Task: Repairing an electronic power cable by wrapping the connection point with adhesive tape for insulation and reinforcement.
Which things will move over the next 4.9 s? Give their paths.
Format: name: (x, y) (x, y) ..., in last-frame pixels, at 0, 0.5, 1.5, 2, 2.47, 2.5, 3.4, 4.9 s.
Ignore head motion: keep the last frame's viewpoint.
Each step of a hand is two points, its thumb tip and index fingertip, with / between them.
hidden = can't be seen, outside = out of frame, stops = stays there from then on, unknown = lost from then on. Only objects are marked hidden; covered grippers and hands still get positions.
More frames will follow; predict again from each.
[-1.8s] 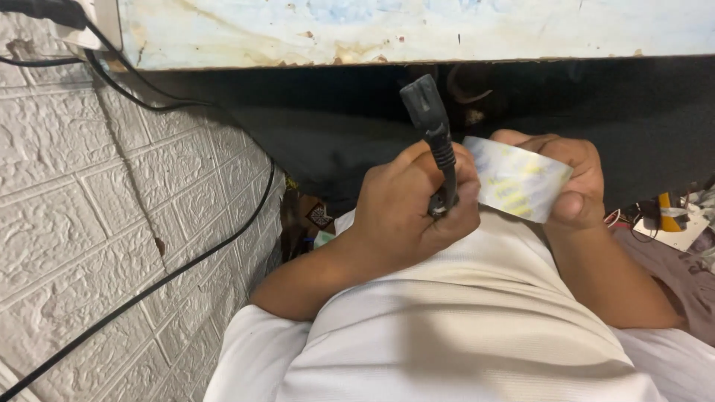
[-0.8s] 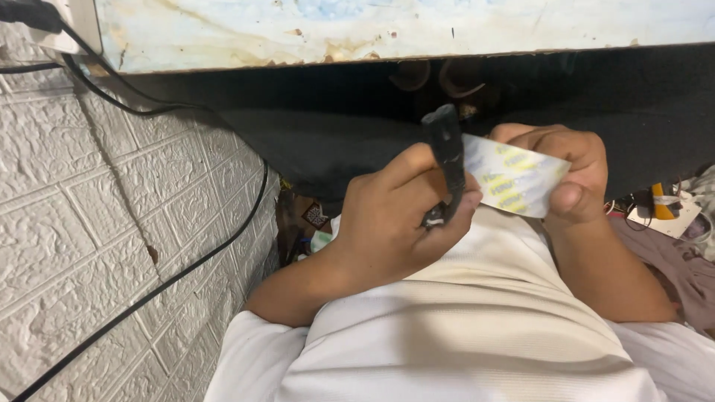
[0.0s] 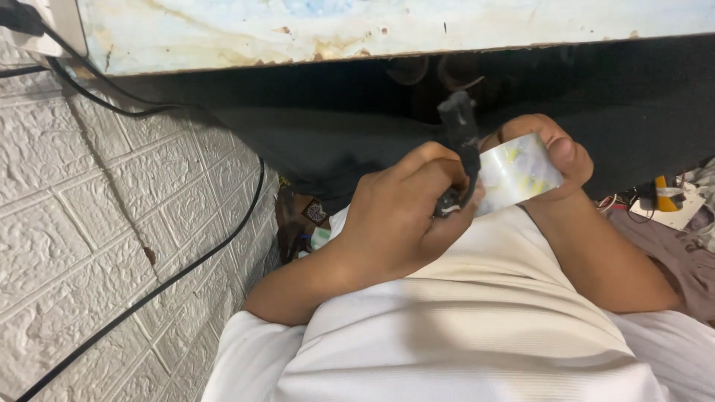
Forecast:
black power cable with connector: (470, 163) (441, 127) (424, 147) (419, 155) (422, 153) (423, 153) (428, 154) (397, 157)
roll of clear adhesive tape: (518, 173) (515, 201) (512, 194) (511, 191) (511, 190) (511, 190) (513, 193) (511, 181)
left hand: (471, 195)/(460, 184) (475, 194)/(488, 158) (464, 211)/(490, 203) (467, 220)/(490, 202) (462, 213)/(483, 205) (462, 214)/(484, 205) (464, 217)/(485, 209) (466, 211)/(500, 194)
right hand: (561, 149)/(533, 171) (570, 200)/(549, 194) (528, 213)/(544, 185) (522, 207)/(543, 183) (514, 212)/(547, 185) (514, 211)/(548, 184) (517, 217)/(550, 188) (522, 203)/(550, 176)

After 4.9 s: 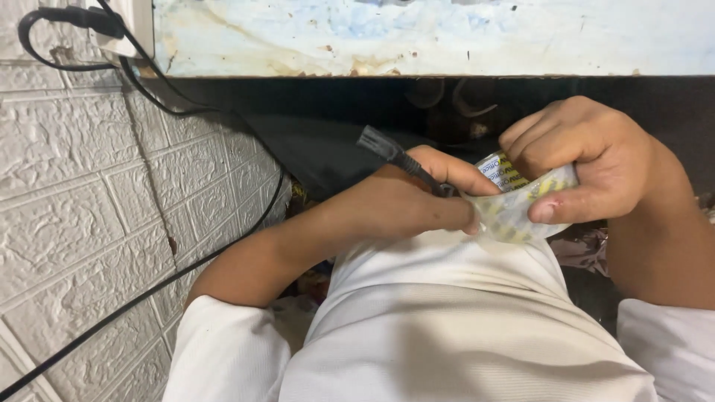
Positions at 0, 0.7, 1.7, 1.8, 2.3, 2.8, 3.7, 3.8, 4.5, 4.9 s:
black power cable with connector: (416, 170) (423, 107) (466, 95) (447, 71) (469, 79) (469, 15) (511, 11) outside (451, 21) (478, 37)
roll of clear adhesive tape: (520, 198) (575, 141) (584, 145) (589, 133) (624, 110) (618, 101) (650, 88) (649, 90) (655, 113) (640, 120)
left hand: (476, 223)/(509, 210) (524, 151)/(529, 113) (511, 170)/(504, 171) (510, 151)/(512, 150) (572, 125)/(577, 111) (524, 93)/(526, 106) (584, 58)/(589, 65) (589, 55)/(595, 68) (585, 79)/(603, 43) (589, 125)/(602, 71)
right hand: (529, 216)/(555, 195) (568, 192)/(598, 172) (536, 213)/(605, 190) (556, 200)/(614, 178) (571, 189)/(630, 165) (567, 191)/(620, 152) (608, 189)/(645, 136) (652, 199)/(647, 142) outside/(697, 130) outside/(685, 137)

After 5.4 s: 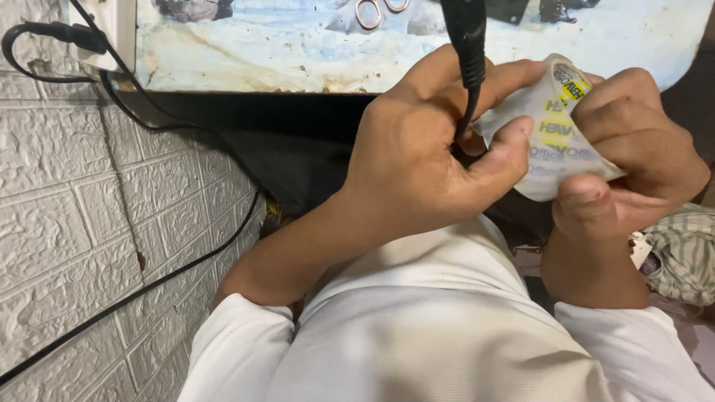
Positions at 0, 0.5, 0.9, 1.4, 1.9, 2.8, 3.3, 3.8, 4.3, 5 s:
black power cable with connector: (473, 86) (457, 103) (456, 104) (458, 111) (461, 119) (418, 111) (423, 85) (409, 84) (451, 87) (425, 75)
roll of clear adhesive tape: (551, 131) (545, 128) (540, 128) (542, 128) (544, 128) (567, 114) (565, 115) (560, 115) (571, 116) (581, 117)
left hand: (519, 127)/(530, 69) (503, 125)/(522, 75) (509, 127)/(522, 74) (505, 128)/(523, 75) (506, 130)/(524, 76) (505, 141)/(508, 109) (500, 139)/(508, 129) (504, 133)/(509, 111) (485, 134)/(491, 135) (494, 134)/(499, 126)
right hand: (580, 187)/(585, 176) (553, 186)/(560, 172) (549, 185)/(559, 172) (547, 191)/(555, 173) (549, 192)/(555, 174) (552, 200)/(570, 167) (538, 202)/(571, 161) (536, 202)/(566, 162) (516, 198)/(554, 167) (533, 205)/(563, 168)

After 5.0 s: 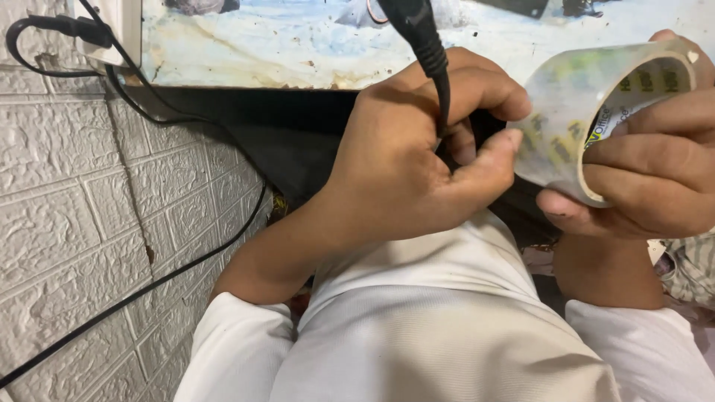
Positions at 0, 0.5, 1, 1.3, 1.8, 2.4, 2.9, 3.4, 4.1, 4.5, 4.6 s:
black power cable with connector: (439, 76) (471, 77) (435, 43) (479, 102) (545, 38) (459, 100) (497, 66) (474, 81) (444, 66) (390, 61) (392, 67)
roll of clear adhesive tape: (603, 121) (615, 123) (618, 117) (613, 119) (628, 114) (616, 111) (597, 120) (573, 129) (524, 144) (518, 135) (527, 137)
left hand: (510, 139)/(517, 130) (515, 140)/(513, 147) (511, 130)/(507, 127) (555, 136)/(561, 106) (549, 120)/(533, 115) (572, 122)/(572, 90) (558, 120)/(551, 57) (544, 96)/(544, 100) (487, 88)/(480, 94) (458, 72)/(463, 74) (470, 83)/(469, 83)
right hand: (547, 209)/(580, 172) (532, 201)/(576, 175) (597, 216)/(598, 162) (578, 208)/(597, 162) (618, 207)/(631, 169) (644, 199)/(624, 159) (644, 177)/(619, 156) (586, 203)/(580, 175) (542, 205)/(537, 139) (557, 186)/(533, 160) (564, 185)/(547, 170)

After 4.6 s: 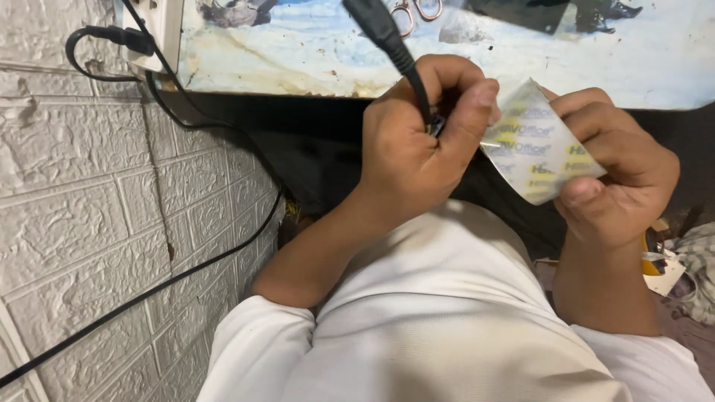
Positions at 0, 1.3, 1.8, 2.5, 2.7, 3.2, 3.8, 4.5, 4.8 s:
black power cable with connector: (410, 74) (466, 111) (487, 100) (453, 101) (450, 100) (459, 124) (382, 98) (379, 78) (337, 72)
roll of clear adhesive tape: (538, 143) (567, 161) (559, 159) (560, 162) (569, 170) (612, 180) (603, 180) (660, 203) (617, 213)
left hand: (483, 89)/(483, 90) (525, 161)/(537, 98) (534, 131)/(517, 146) (502, 116)/(496, 122) (507, 116)/(499, 123) (503, 119)/(492, 123) (460, 99)/(449, 106) (431, 76)/(419, 83) (401, 66)/(390, 76)
right hand: (575, 190)/(559, 177) (590, 184)/(591, 188) (571, 189)/(586, 190) (596, 197)/(605, 194) (644, 222)/(622, 193) outside/(649, 189) outside/(623, 159) (681, 180)/(651, 192) outside/(650, 199)

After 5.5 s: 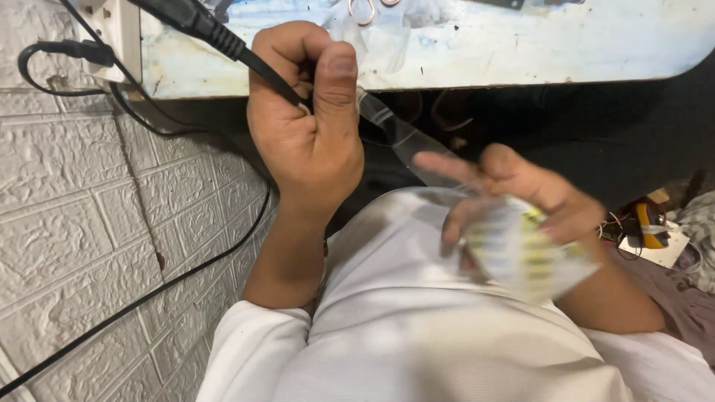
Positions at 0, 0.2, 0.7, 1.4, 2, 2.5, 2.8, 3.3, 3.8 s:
black power cable with connector: (248, 58) (193, 41) (306, 55) (494, 44) (467, 131) (446, 66) (430, 109) (387, 112) (280, 81)
roll of clear adhesive tape: (528, 248) (516, 281) (596, 248) (611, 239) (648, 253) (622, 247) (618, 260) (516, 269) (534, 126)
left hand: (338, 51)/(333, 59) (279, 31)/(290, 41) (365, 130)/(373, 18) (449, 136)/(450, 56) (449, 124)/(438, 148) (418, 118)/(470, 136) (485, 165)/(472, 104) (442, 138)/(467, 80) (356, 65)/(335, 10)
right hand: (541, 245)/(487, 183) (522, 274)/(443, 193) (626, 235)/(577, 152) (650, 223)/(604, 139) (676, 180)/(667, 149) (669, 224)/(632, 129) (636, 240)/(599, 151) (531, 265)/(527, 150) (546, 99)/(552, 32)

